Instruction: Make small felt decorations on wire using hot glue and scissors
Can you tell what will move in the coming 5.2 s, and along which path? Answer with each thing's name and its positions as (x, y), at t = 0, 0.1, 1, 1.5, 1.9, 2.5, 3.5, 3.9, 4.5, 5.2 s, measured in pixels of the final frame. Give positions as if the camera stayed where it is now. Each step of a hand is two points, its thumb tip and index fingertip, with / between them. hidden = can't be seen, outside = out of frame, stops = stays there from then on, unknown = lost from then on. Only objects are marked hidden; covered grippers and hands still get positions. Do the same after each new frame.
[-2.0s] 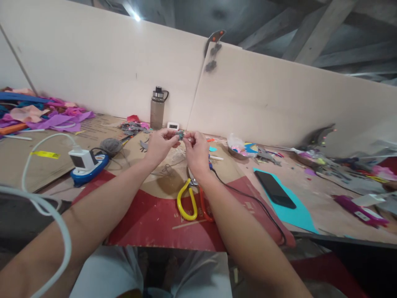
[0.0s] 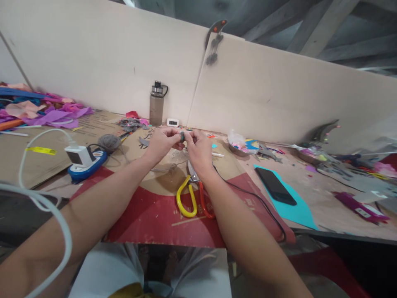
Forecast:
left hand: (184, 136)/(183, 138) (184, 136)/(183, 138) (184, 144)/(182, 146) (182, 139)/(181, 137) (185, 140)/(187, 140) (182, 142)/(181, 143) (185, 143)/(189, 143) (185, 143)/(184, 144) (183, 142)/(183, 144) (185, 144)/(184, 145)
right hand: (186, 131)/(187, 141) (186, 131)/(188, 137) (185, 139)/(187, 141) (187, 139)/(187, 142) (191, 136)/(188, 142) (187, 137)/(186, 145) (189, 137)/(189, 141) (187, 137)/(187, 143) (187, 141)/(188, 144) (188, 142)/(189, 145)

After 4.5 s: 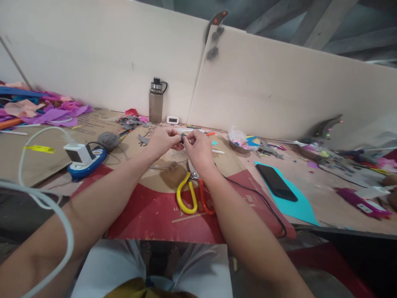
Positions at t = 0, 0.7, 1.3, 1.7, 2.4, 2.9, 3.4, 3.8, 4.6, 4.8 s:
small grey yarn-wrapped decoration: (182, 137) (185, 140) (158, 115) (149, 109) (164, 119) (168, 124) (168, 126) stops
blue hot glue gun: hidden hidden (202, 152) (202, 152) (198, 149) (207, 124) (193, 127) stops
left hand: (182, 139)/(182, 141) (185, 141)/(184, 142) (156, 113)/(156, 115) (146, 109)/(147, 108) (162, 118)/(164, 119) (166, 123)/(166, 125) (166, 125)/(166, 126) stops
right hand: (186, 138)/(187, 141) (188, 139)/(189, 142) (155, 158)/(150, 162) (147, 175)/(150, 179) (203, 156)/(202, 156) (203, 140)/(204, 130) (192, 139)/(191, 132) stops

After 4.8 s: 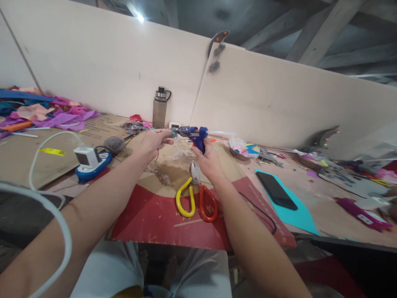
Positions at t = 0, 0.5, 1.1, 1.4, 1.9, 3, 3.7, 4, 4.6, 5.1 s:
small grey yarn-wrapped decoration: (174, 133) (171, 131) (178, 131) (178, 132) (182, 133) (187, 140) (184, 142) (182, 141) (186, 144) (185, 148)
blue hot glue gun: (196, 136) (198, 135) (195, 153) (209, 161) (209, 161) hidden hidden hidden hidden hidden
left hand: (172, 132)/(171, 134) (170, 131)/(169, 132) (174, 132)/(174, 132) (175, 133)/(176, 132) (181, 134)/(179, 135) (189, 142)/(186, 143) (185, 143)/(184, 145) (184, 141)/(181, 143) (186, 140)/(189, 145) (185, 149)/(184, 149)
right hand: (194, 147)/(194, 136) (195, 146)/(197, 140) (199, 144)/(204, 144) (174, 138)/(184, 136) (187, 134)/(186, 138) (193, 134)/(192, 143) (187, 137)/(188, 147) (187, 141)/(188, 141) (191, 144)/(190, 145) (186, 147)/(186, 148)

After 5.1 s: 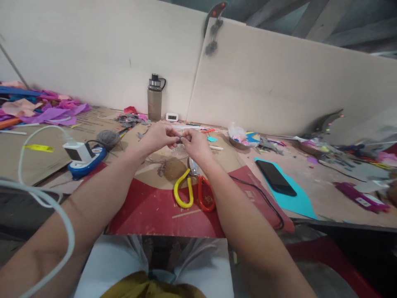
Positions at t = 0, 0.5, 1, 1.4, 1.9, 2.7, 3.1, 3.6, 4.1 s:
small grey yarn-wrapped decoration: (181, 139) (178, 132) (179, 133) (178, 131) (179, 134) (181, 141) (180, 142) (174, 130) (151, 113)
left hand: (181, 141)/(180, 141) (177, 133)/(175, 133) (179, 133)/(176, 134) (177, 133)/(176, 134) (178, 135)/(177, 136) (182, 141)/(183, 140) (178, 143)/(180, 143) (171, 133)/(172, 132) (150, 113)/(149, 114)
right hand: (182, 139)/(182, 139) (183, 135)/(183, 137) (183, 132)/(183, 138) (180, 133)/(182, 140) (182, 133)/(185, 138) (183, 138)/(184, 142) (182, 139)/(182, 142) (181, 133)/(180, 134) (148, 152)/(140, 150)

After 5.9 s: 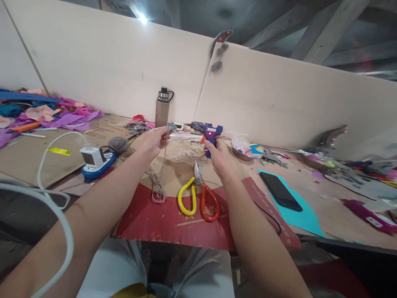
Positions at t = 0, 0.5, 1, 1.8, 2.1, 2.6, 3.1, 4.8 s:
blue hot glue gun: (209, 132) (202, 134) (199, 135) (198, 135) (199, 135) (200, 135) (199, 135) hidden
right hand: (206, 141)/(204, 139) (200, 144)/(199, 135) (198, 146)/(197, 134) stops

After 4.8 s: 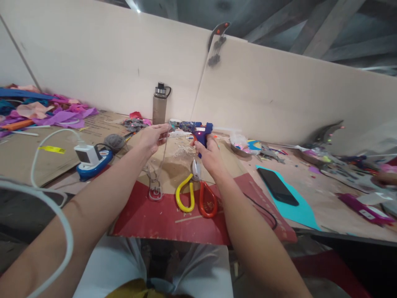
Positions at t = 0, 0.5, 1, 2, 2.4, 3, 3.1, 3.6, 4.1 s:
small grey yarn-wrapped decoration: (172, 126) (170, 125) (177, 127) (185, 134) (186, 135) (186, 135) (186, 135) (184, 136) (191, 136)
blue hot glue gun: hidden (209, 130) (192, 151) stops
left hand: (172, 126)/(169, 127) (169, 125)/(167, 127) (176, 130)/(174, 128) (188, 137)/(187, 135) (189, 140)/(189, 137) (189, 136)/(187, 137) (189, 136)/(187, 137) (187, 136)/(184, 140) (189, 137)/(190, 138)

